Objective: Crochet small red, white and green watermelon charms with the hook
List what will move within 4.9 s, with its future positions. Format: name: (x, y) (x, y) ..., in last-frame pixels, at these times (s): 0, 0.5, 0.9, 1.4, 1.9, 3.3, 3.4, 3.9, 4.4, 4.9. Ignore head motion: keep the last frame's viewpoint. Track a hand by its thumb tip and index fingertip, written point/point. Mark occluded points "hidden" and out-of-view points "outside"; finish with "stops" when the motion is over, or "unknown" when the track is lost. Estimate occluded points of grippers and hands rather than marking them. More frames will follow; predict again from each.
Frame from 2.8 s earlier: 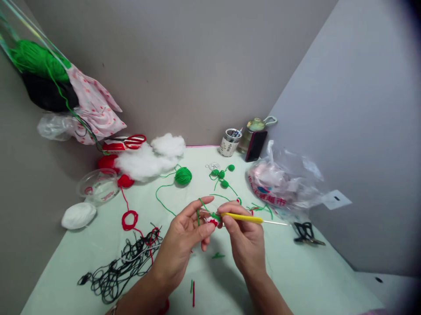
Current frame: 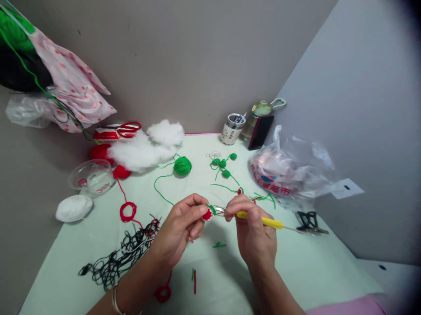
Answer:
yellow-handled crochet hook: (262, 220) (261, 221) (260, 221) (260, 222) (259, 229) (247, 225) (249, 225) (255, 217) (265, 214) (263, 219)
green yarn strand: (170, 202) (170, 202) (170, 202) (170, 202) (170, 201) (202, 206) (199, 205) (196, 213) stops
left hand: (213, 204)/(207, 209) (212, 204)/(210, 205) (212, 204)/(209, 206) (212, 204)/(209, 207) (212, 203)/(211, 208) (200, 197)/(197, 204) (208, 203)/(204, 201) (218, 215)/(210, 215) (214, 210)/(207, 212) (215, 211)/(207, 213)
right hand: (250, 206)/(226, 214) (246, 206)/(225, 214) (245, 205)/(225, 214) (245, 206)/(224, 215) (238, 211)/(220, 218) (214, 213)/(218, 216) (215, 213)/(220, 215) (226, 207)/(225, 210) (243, 206)/(229, 210) (234, 210)/(222, 215)

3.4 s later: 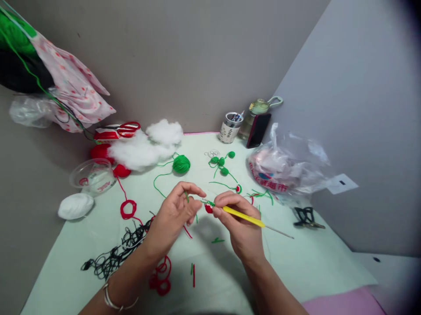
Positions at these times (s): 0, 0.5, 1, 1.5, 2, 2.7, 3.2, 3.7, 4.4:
yellow-handled crochet hook: (243, 217) (250, 209) (259, 206) (257, 211) (254, 220) (254, 205) (239, 228) (239, 213) (202, 247)
red, white and green crochet watermelon charm: (209, 207) (211, 207) (207, 207) (208, 208) (208, 206) (208, 213) (206, 208) (211, 215) (187, 222)
green yarn strand: (196, 199) (194, 207) (193, 205) (193, 205) (192, 204) (170, 198) (170, 200) (191, 196) (170, 208)
left hand: (205, 197)/(201, 196) (214, 209)/(207, 209) (211, 205)/(204, 207) (211, 205)/(204, 208) (209, 205)/(202, 207) (211, 205)/(208, 211) (212, 201)/(208, 205) (177, 179)/(172, 183) (184, 224)/(185, 228)
right hand: (212, 207)/(216, 209) (222, 201)/(220, 203) (238, 200)/(225, 204) (229, 203)/(218, 208) (225, 209)/(215, 213) (230, 202)/(219, 210) (208, 209)/(210, 208) (212, 213)/(218, 212) (194, 225)/(182, 218)

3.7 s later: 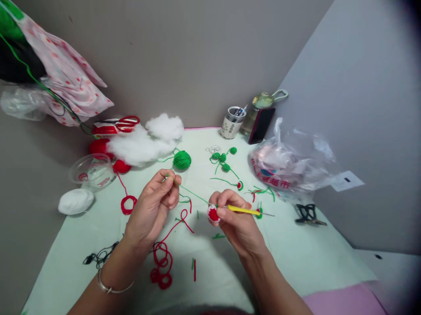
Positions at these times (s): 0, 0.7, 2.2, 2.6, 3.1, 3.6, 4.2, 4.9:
yellow-handled crochet hook: (242, 210) (204, 244) stops
red, white and green crochet watermelon charm: (213, 213) (188, 218) (198, 220) (197, 216) (198, 211) (197, 211) (197, 215) (198, 215)
green yarn strand: (192, 192) (171, 204) (189, 217) (189, 212) (178, 198) stops
left hand: (178, 175)/(173, 179) (184, 221)/(186, 224) (176, 226)/(184, 228) (182, 208)/(179, 210) (201, 216)/(198, 211) (193, 208)/(192, 212) (198, 210)/(194, 210) (200, 213)/(196, 213)
right hand: (214, 210)/(220, 209) (195, 222)/(183, 214) (193, 216)/(196, 220) (194, 211)/(197, 216) (196, 209)/(199, 213) (196, 207)/(196, 210) (194, 210)/(193, 217) (197, 209)/(199, 213)

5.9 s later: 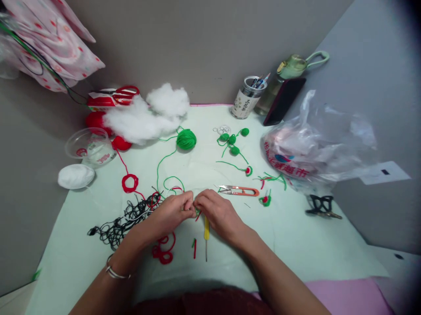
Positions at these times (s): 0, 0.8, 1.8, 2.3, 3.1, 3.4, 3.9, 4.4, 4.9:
yellow-handled crochet hook: (207, 228) (207, 228) (207, 228) (207, 228) (207, 228) (207, 228) (207, 228) (210, 233) (231, 229)
red, white and green crochet watermelon charm: (197, 211) (202, 202) (199, 201) (201, 201) (203, 206) (203, 209) (203, 215) (203, 224) (203, 224)
green yarn strand: (182, 184) (180, 183) (178, 181) (181, 182) (194, 200) (197, 197) (195, 200) stops
left hand: (194, 214)/(184, 208) (201, 202)/(198, 200) (202, 199)/(195, 191) (202, 199)/(197, 194) (187, 194)/(184, 189) (189, 193)/(190, 191) (185, 197)/(188, 202) (187, 194)/(191, 194) (190, 191)/(198, 188)
right hand: (200, 204)/(195, 211) (203, 197)/(203, 202) (198, 198)/(201, 205) (199, 199)/(205, 204) (207, 204)/(208, 209) (209, 198)/(209, 203) (206, 197)/(205, 200) (211, 219)/(206, 222) (217, 215)/(212, 215)

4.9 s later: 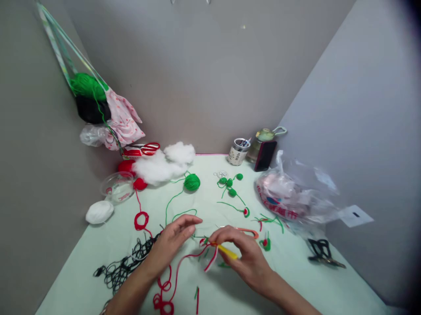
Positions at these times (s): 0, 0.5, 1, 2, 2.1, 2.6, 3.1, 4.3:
yellow-handled crochet hook: (226, 251) (251, 205) (247, 204) (253, 214) (250, 211) (255, 204) (250, 198) (252, 208)
red, white and green crochet watermelon charm: (203, 242) (214, 211) (222, 211) (222, 211) (222, 211) (223, 213) (224, 215) (223, 217)
green yarn strand: (196, 234) (203, 207) (203, 215) (212, 199) (212, 200) (213, 202) (212, 203) (208, 200)
left hand: (196, 225)/(202, 224) (217, 209)/(211, 202) (203, 193)/(204, 190) (224, 213)/(223, 197) (224, 211)/(222, 196) (226, 211)/(222, 192) (226, 216)/(216, 188) (224, 218)/(213, 185)
right hand: (217, 247)/(214, 247) (226, 208)/(223, 207) (224, 208)/(225, 209) (226, 216)/(228, 214) (229, 216)/(228, 213) (236, 210)/(230, 207) (239, 209)/(232, 210) (235, 220)/(228, 218)

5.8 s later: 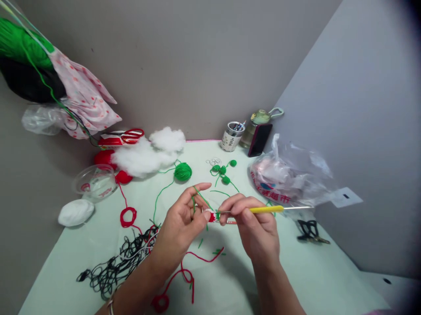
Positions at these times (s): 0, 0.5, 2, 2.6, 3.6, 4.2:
yellow-handled crochet hook: (263, 209) (256, 246) (263, 214) (256, 217) (254, 239) (264, 215)
left hand: (213, 206)/(210, 184) (213, 206)/(208, 187) (224, 211)/(222, 196) (221, 212)/(219, 192) (213, 211)/(220, 196) (217, 207)/(215, 187)
right hand: (244, 209)/(233, 214) (225, 221)/(213, 217) (236, 209)/(228, 209) (234, 208)/(226, 209) (225, 221)/(214, 219) (239, 210)/(229, 212)

